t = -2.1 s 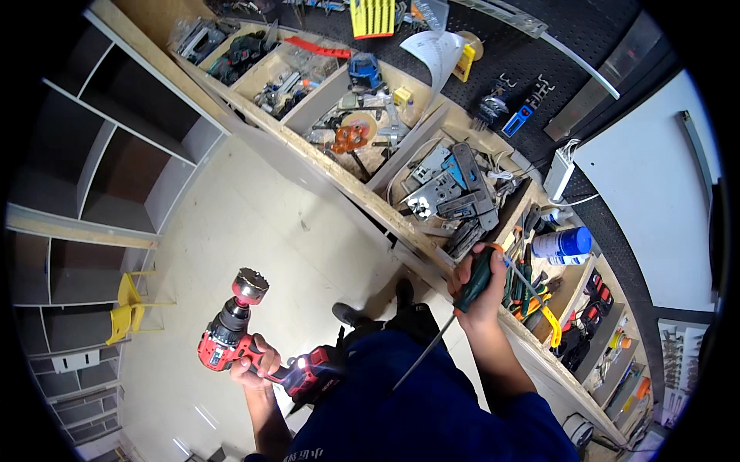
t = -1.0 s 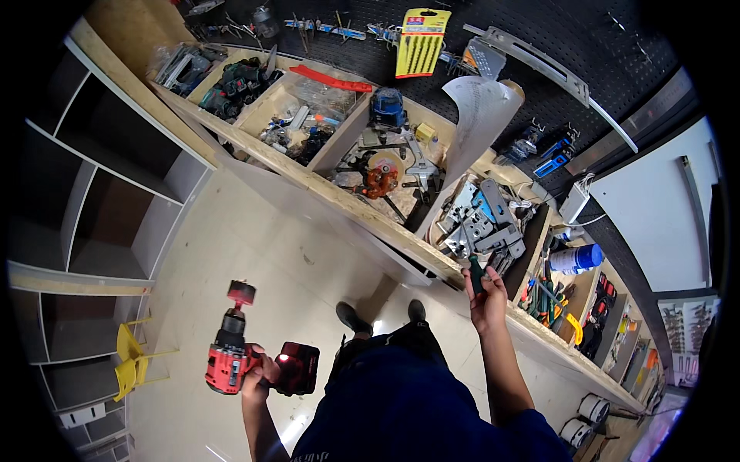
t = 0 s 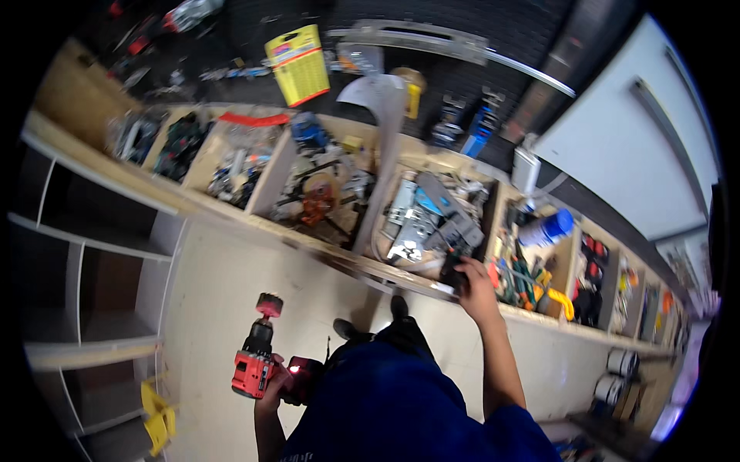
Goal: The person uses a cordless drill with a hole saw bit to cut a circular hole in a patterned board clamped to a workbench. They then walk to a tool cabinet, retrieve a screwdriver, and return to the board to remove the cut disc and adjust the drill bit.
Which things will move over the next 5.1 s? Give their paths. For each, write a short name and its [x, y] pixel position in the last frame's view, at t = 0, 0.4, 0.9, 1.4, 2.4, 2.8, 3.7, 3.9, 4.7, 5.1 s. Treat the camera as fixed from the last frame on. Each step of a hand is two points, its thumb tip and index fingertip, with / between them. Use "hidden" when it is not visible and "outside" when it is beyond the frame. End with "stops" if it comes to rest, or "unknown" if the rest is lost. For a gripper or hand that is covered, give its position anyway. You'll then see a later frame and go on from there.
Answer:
red cordless drill: [257, 367] [265, 381] [230, 358] [202, 333] [287, 348] [310, 361] [250, 419] [218, 451] [184, 455] outside
red hole saw bit: [269, 306] [266, 322] [229, 305] [219, 289] [314, 303] [338, 314] [237, 374] [191, 419] [158, 437] [158, 452]
green-handled screwdriver: [456, 273] [445, 272] [429, 272] [409, 272] hidden hidden hidden hidden hidden hidden
black hex key: hidden hidden hidden [323, 234] hidden hidden [333, 361] [227, 415] [156, 436] [156, 452]
left hand: [283, 375]/[279, 360] [289, 388]/[283, 371] [241, 365]/[238, 351] [218, 334]/[222, 325] [306, 362]/[301, 348] [331, 374]/[323, 360] [269, 431]/[261, 416] [234, 457]/[225, 443] [185, 448]/[182, 445] [179, 460]/[176, 457]
right hand: [466, 283]/[460, 270] [329, 209]/[324, 204] [304, 191]/[307, 187] [334, 223]/[328, 229] [416, 279]/[420, 271] [516, 269]/[516, 276] [333, 361]/[321, 351] [224, 410]/[215, 404] [161, 440]/[161, 441] [162, 456]/[159, 456]

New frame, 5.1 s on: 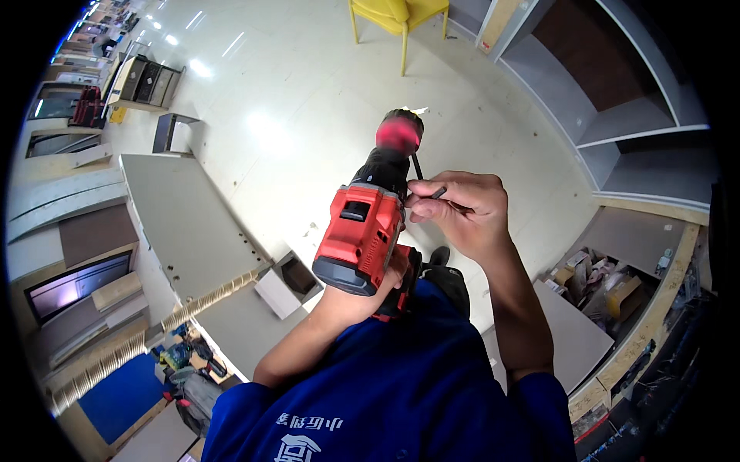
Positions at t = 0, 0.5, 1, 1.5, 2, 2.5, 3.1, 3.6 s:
red cordless drill: [362, 229] [260, 127] [217, 61] [197, 20] [166, 15] [153, 8] [142, 6] [137, 2]
red hole saw bit: [400, 132] [294, 41] [244, 10] outside outside outside outside outside
black hex key: [422, 182] [285, 57] [220, 3] outside outside outside outside outside
left hand: [395, 266]/[394, 230] [279, 146]/[286, 124] [233, 63]/[240, 50] [206, 16]/[207, 8] [169, 13]/[168, 11] [158, 4]/[159, 1] [146, 2]/[145, 1] outside
right hand: [411, 207]/[408, 190] [271, 82]/[301, 19] unknown

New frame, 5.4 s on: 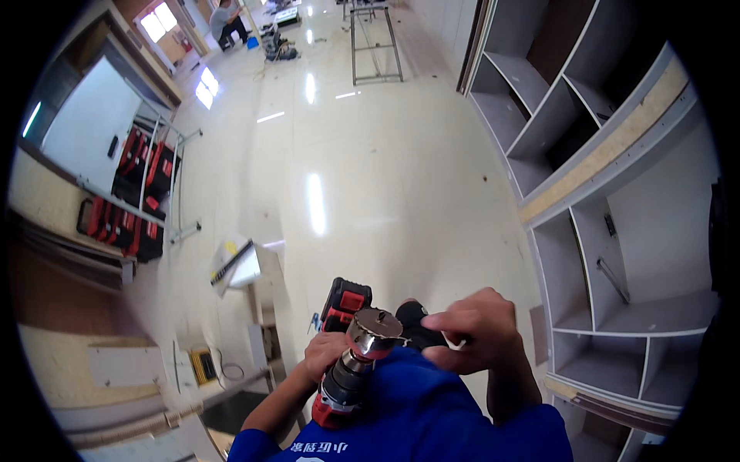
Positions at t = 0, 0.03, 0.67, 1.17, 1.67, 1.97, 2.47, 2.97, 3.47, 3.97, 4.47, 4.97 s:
red cordless drill: [340, 387] [334, 372] [238, 131] [238, 77] [246, 51] [263, 27] outside outside outside outside outside outside
red hole saw bit: [373, 331] [365, 316] [237, 104] [247, 64] [254, 42] [273, 21] outside outside outside outside outside outside
black hex key: [458, 342] [464, 311] [330, 51] [318, 43] [300, 9] [309, 8] outside outside outside outside stops
left hand: [353, 358]/[354, 346] [345, 341]/[347, 328] [251, 123]/[249, 122] [247, 74]/[247, 73] [253, 48]/[253, 51] [263, 26]/[265, 27] outside outside outside outside outside outside
right hand: [427, 340]/[435, 323] [429, 312]/[437, 292] [324, 54]/[324, 52] [312, 46]/[312, 46] [297, 11]/[297, 11] [306, 9]/[307, 9] outside outside outside outside stops

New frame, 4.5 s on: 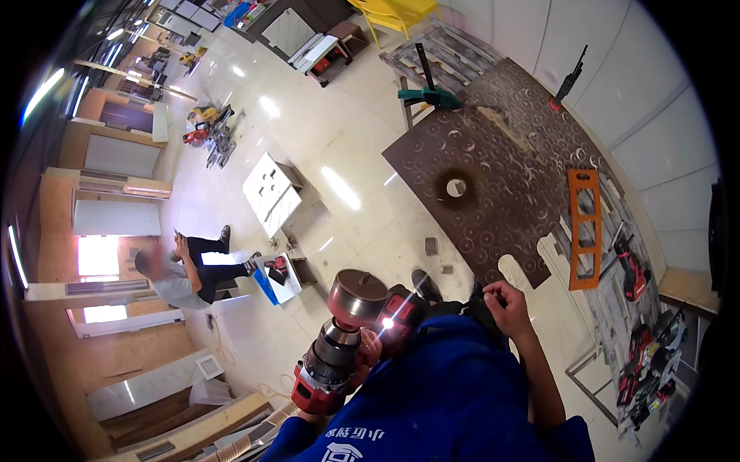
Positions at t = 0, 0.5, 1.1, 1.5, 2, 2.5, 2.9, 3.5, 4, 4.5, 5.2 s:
red cordless drill: [328, 370] [353, 364] [351, 358] [349, 356] [353, 362] [355, 368] [363, 375] [366, 319] [405, 280] [413, 278] [414, 274]
red hole saw bit: [357, 297] [386, 283] [378, 273] [372, 269] [383, 278] [389, 292] [397, 297] [385, 245] [409, 228] stops
black hex key: [499, 298] [502, 297] [506, 303] [505, 304] [504, 304] [504, 308] [507, 310] [515, 313] [529, 330] [531, 329] [535, 331]
left hand: [375, 363]/[366, 362] [385, 347]/[381, 341] [388, 341]/[380, 341] [386, 350]/[381, 346] [389, 345]/[388, 339] [378, 352]/[378, 343] [394, 356]/[394, 350] [386, 320]/[385, 317] [423, 285]/[420, 285] [430, 281]/[428, 284] [429, 279]/[428, 277]
right hand: [486, 297]/[486, 294] [490, 296]/[489, 293] [494, 302]/[493, 299] [493, 302]/[492, 298] [492, 303]/[491, 299] [492, 307]/[492, 303] [495, 308]/[493, 305] [503, 310]/[502, 308] [519, 327]/[518, 326] [522, 326]/[521, 325] [525, 328]/[524, 326]

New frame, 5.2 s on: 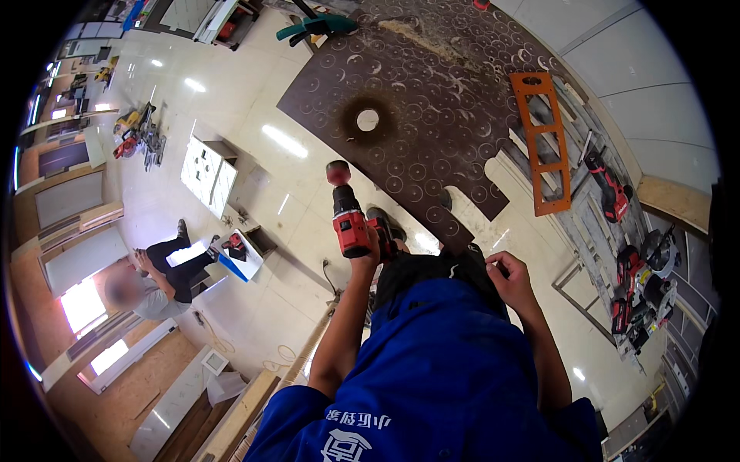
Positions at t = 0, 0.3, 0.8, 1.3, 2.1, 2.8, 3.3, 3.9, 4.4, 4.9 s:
red cordless drill: [351, 226] [352, 225] [353, 224] [351, 224] [318, 306] [335, 378] [342, 384] [343, 394] [349, 361] [328, 299]
red hole saw bit: [338, 173] [337, 173] [336, 171] [335, 172] [304, 225] [339, 300] [354, 309] [382, 335] [379, 261] [324, 176]
black hex key: [502, 269] [502, 269] [501, 269] [501, 268] [447, 245] [366, 319] [381, 331] [410, 319] [435, 330] [434, 207]
left hand: [369, 227]/[368, 226] [370, 227]/[368, 224] [370, 225]/[367, 219] [368, 223]/[367, 223] [347, 295]/[341, 286] [348, 324]/[352, 314] [370, 325]/[367, 307] [376, 359]/[366, 339] [371, 327]/[368, 312] [355, 298]/[353, 283]

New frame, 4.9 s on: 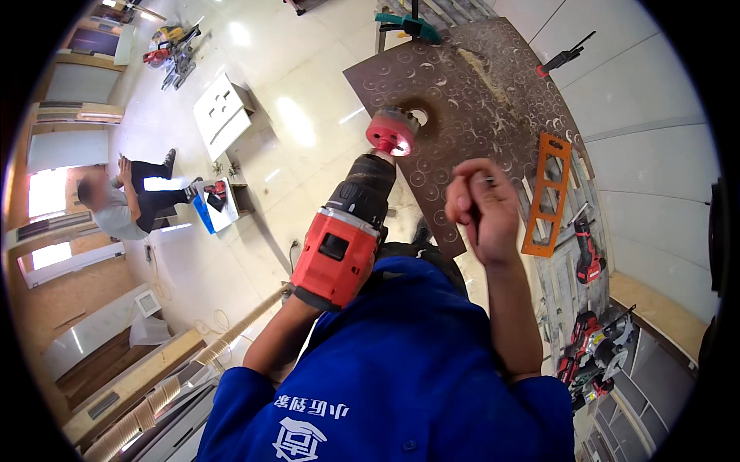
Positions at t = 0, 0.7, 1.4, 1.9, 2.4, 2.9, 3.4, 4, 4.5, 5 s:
red cordless drill: [343, 243] [365, 269] [394, 276] [406, 258] [414, 278] [388, 267] [368, 267] [373, 266] [406, 206] [382, 174]
red hole saw bit: [392, 133] [394, 173] [434, 201] [445, 191] [461, 214] [435, 191] [415, 181] [420, 173] [453, 141] [499, 131]
left hand: [370, 249]/[374, 235] [358, 244]/[359, 234] [392, 275]/[391, 245] [396, 252]/[398, 232] [406, 276]/[410, 249] [393, 264]/[392, 234] [381, 259]/[372, 237] [386, 256]/[380, 235] [415, 221]/[419, 210] [392, 197]/[393, 188]
right hand: [478, 175]/[455, 176] [384, 214]/[371, 227] [429, 224]/[416, 243] [428, 203]/[416, 218] [456, 228]/[424, 244] [447, 230]/[408, 225] [434, 220]/[407, 228] [437, 217]/[427, 233] [451, 177]/[445, 202] [487, 203]/[485, 210]

